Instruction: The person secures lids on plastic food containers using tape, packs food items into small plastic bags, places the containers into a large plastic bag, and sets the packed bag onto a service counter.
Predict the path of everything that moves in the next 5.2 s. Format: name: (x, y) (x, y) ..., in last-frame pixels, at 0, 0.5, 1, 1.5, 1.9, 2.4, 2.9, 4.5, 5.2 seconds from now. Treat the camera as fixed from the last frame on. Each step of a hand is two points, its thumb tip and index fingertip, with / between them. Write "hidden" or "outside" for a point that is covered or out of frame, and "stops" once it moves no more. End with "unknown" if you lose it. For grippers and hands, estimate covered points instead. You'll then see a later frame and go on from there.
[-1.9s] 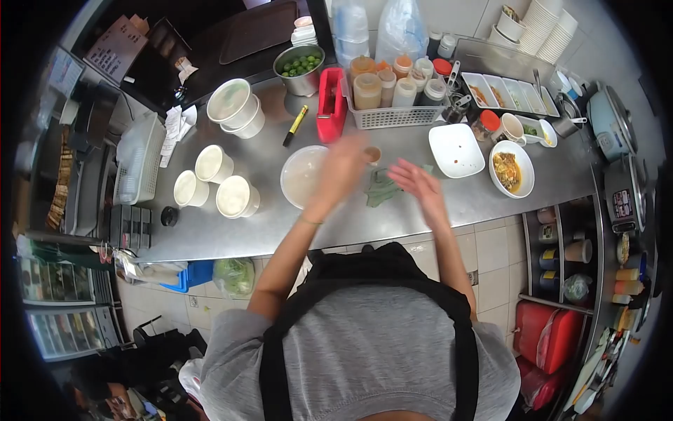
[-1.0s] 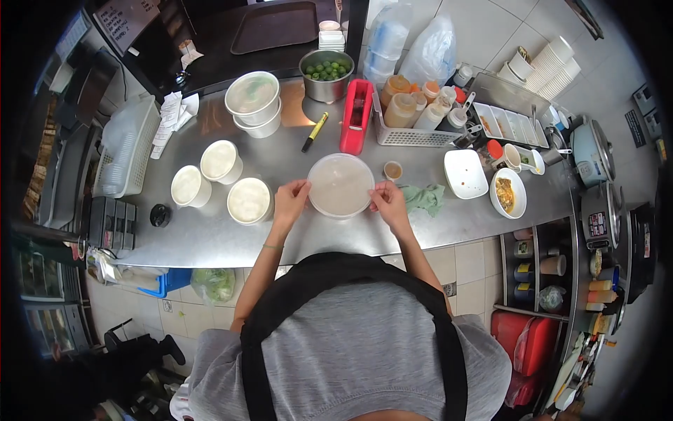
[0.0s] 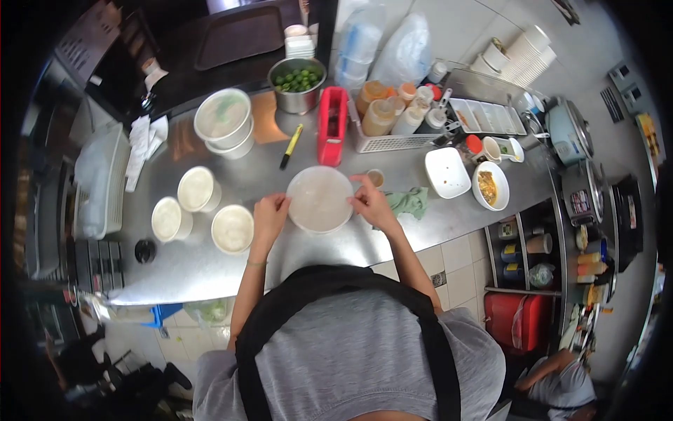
white paper cup of rice: (232, 228) (240, 226) (244, 185) (243, 170) stops
clear plastic bag: hidden (413, 61) (416, 27) (415, 13) (419, 43) (410, 49) stops
roll of clear tape: hidden hidden hidden hidden outside (240, 13) (210, 35) hidden (222, 215)
roll of clear tape: hidden hidden hidden hidden outside (240, 6) (210, 24) hidden hidden
left hand: (289, 196)/(287, 197) (245, 214)/(227, 191) (248, 193)/(243, 177) (381, 68)/outside (282, 45)/(265, 34) (255, 4)/(230, 14) (212, 33)/(194, 31) unknown
right hand: (352, 198)/(354, 179) (426, 41)/(430, 43) outside unknown

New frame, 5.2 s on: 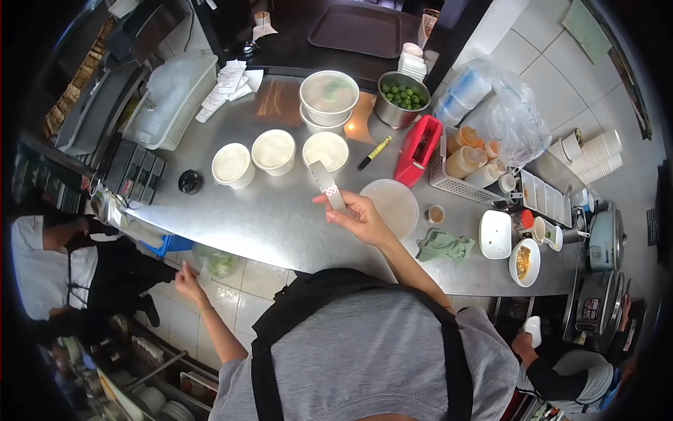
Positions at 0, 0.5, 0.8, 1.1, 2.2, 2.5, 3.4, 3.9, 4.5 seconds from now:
roll of clear tape: (328, 187) (307, 214) (307, 222) (307, 214) (336, 214) (338, 216) (339, 240) (341, 252) (346, 252)
left hand: (186, 263)/(189, 265) (233, 300)/(234, 305) (233, 303)/(228, 302) (219, 283)/(217, 284) (353, 236)/(328, 187) (355, 237)/(331, 188) (344, 232)/(345, 210) (343, 234)/(354, 243) (348, 237)/(359, 231)
right hand: (329, 215)/(318, 200) (324, 222)/(314, 210) (332, 211)/(318, 208) (332, 218)/(320, 212) (350, 223)/(335, 215) (354, 223)/(340, 215) (362, 223)/(358, 215) (363, 232)/(365, 225) (368, 233)/(365, 226)

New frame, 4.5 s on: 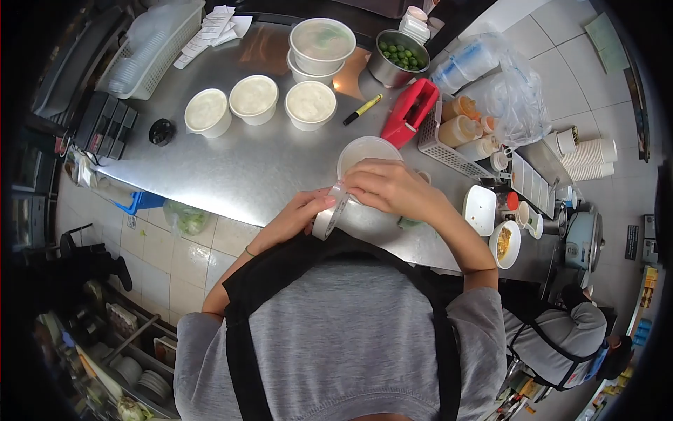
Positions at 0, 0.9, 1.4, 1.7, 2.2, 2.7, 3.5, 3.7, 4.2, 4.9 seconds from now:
roll of clear tape: (330, 212) (335, 217) (336, 222) (337, 222) (336, 217) (335, 216) (331, 212) (331, 213) (328, 210) (332, 192)
left hand: (331, 195)/(342, 189) (342, 222)/(342, 184) (342, 230)/(346, 187) (341, 233)/(345, 197) (342, 234)/(345, 182) (342, 234)/(344, 187) (334, 216)/(338, 176) (334, 214)/(337, 179) (329, 211)/(333, 179) (339, 213)/(329, 159)
right hand: (355, 192)/(352, 183) (357, 200)/(345, 194) (361, 209)/(351, 203) (363, 213)/(353, 206) (363, 218)/(355, 207) (365, 223)/(356, 212) (361, 202)/(357, 194) (365, 203)/(363, 195) (349, 184)/(346, 177) (348, 154)/(348, 151)

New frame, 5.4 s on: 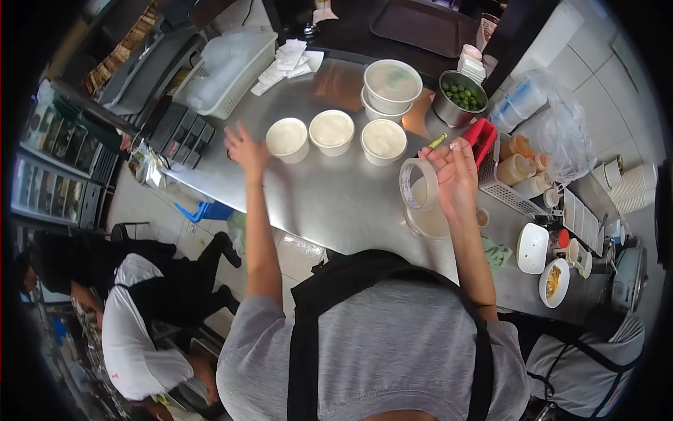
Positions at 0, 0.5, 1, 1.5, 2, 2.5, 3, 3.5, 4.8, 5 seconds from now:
roll of clear tape: (419, 184) (457, 169) (458, 160) (485, 125) (483, 131) (483, 138) (479, 146) stops
black tape dispenser spool: (233, 153) (384, 149) (471, 163) hidden hidden hidden hidden hidden hidden hidden
left hand: (269, 138)/(243, 120) (364, 137)/(363, 111) (464, 171)/(460, 136) (490, 136)/(492, 111) (488, 136)/(490, 117) (491, 144)/(491, 132) (478, 147)/(474, 158) (470, 170)/(463, 168) (472, 154)/(467, 167) (475, 167)/(470, 170)
right hand: (457, 143)/(451, 142) (503, 134)/(496, 134) (503, 135)/(498, 134) (510, 104)/(511, 106) (508, 112)/(509, 109) (505, 125)/(505, 124) (486, 167)/(490, 167) (478, 179)/(483, 173) (464, 208)/(485, 206) (448, 243)/(466, 242)

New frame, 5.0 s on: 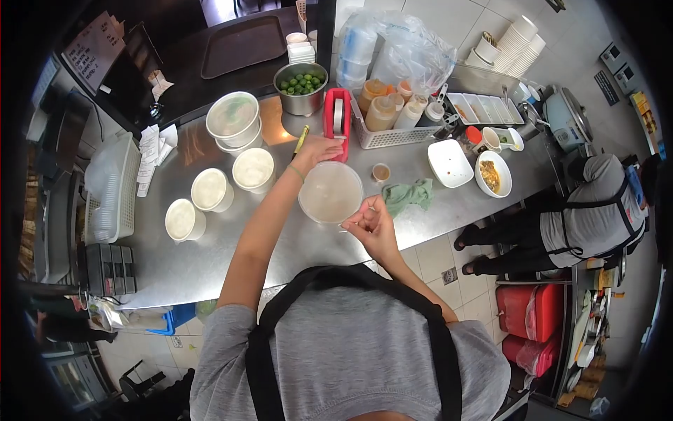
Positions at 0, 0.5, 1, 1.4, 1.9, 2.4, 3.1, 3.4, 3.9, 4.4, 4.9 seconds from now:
clear plastic bag: (411, 51) (411, 51) (411, 51) (414, 53) (315, 129) (261, 228) (251, 254) (243, 262) (256, 247) (260, 239) (260, 237)
left hand: (341, 137)/(339, 142) (305, 144)/(302, 144) (291, 176)/(303, 175) (294, 181)/(293, 176) (284, 120)/(274, 91) (240, 238)/(243, 233) (219, 292)/(223, 291) (201, 278)/(204, 272) (239, 271)/(224, 254) (244, 263)/(232, 250) (252, 263)/(225, 243)
right hand: (346, 220)/(361, 208) (365, 221)/(363, 222) (357, 218)/(352, 220) (441, 72)/(454, 72) (305, 161)/(303, 139) (285, 234)/(279, 176) (265, 213)/(263, 222) (271, 239)/(268, 232) (274, 238)/(265, 232) (359, 199)/(363, 193) (360, 197)/(358, 200)

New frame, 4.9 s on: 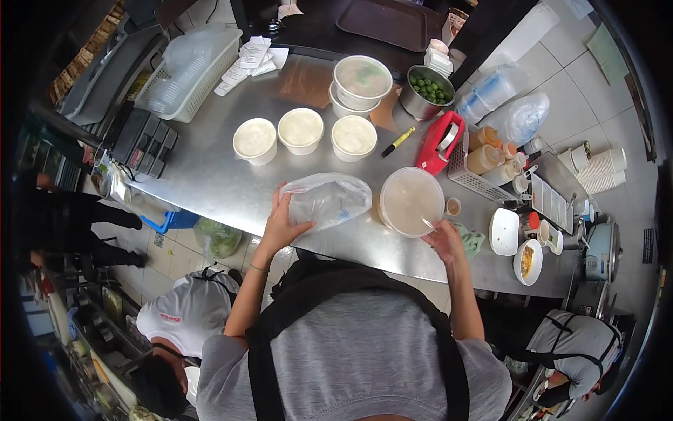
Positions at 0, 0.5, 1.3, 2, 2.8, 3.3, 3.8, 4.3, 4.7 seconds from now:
large round lidded plastic container: (411, 202) (373, 216) (351, 208) (358, 209) (351, 204) stops
clear plastic bag: (327, 201) (329, 198) (353, 212) (369, 205) (372, 196) (357, 203) (364, 197) (356, 198) (348, 197)
left hand: (312, 221)/(297, 188) (342, 227)/(337, 189) (329, 216)/(338, 196) (380, 199)/(373, 194) (302, 188)/(311, 170) (308, 183)/(319, 190) (298, 187)/(302, 179) (303, 181)/(310, 189) (336, 194)/(326, 181)
right hand: (438, 220)/(434, 221) (413, 225)/(410, 222) (394, 213)/(391, 220) (396, 197)/(394, 196) (441, 192)/(442, 179) (413, 190)/(407, 191) (418, 199)/(424, 181) (406, 182)/(397, 183) (416, 175)/(419, 163)

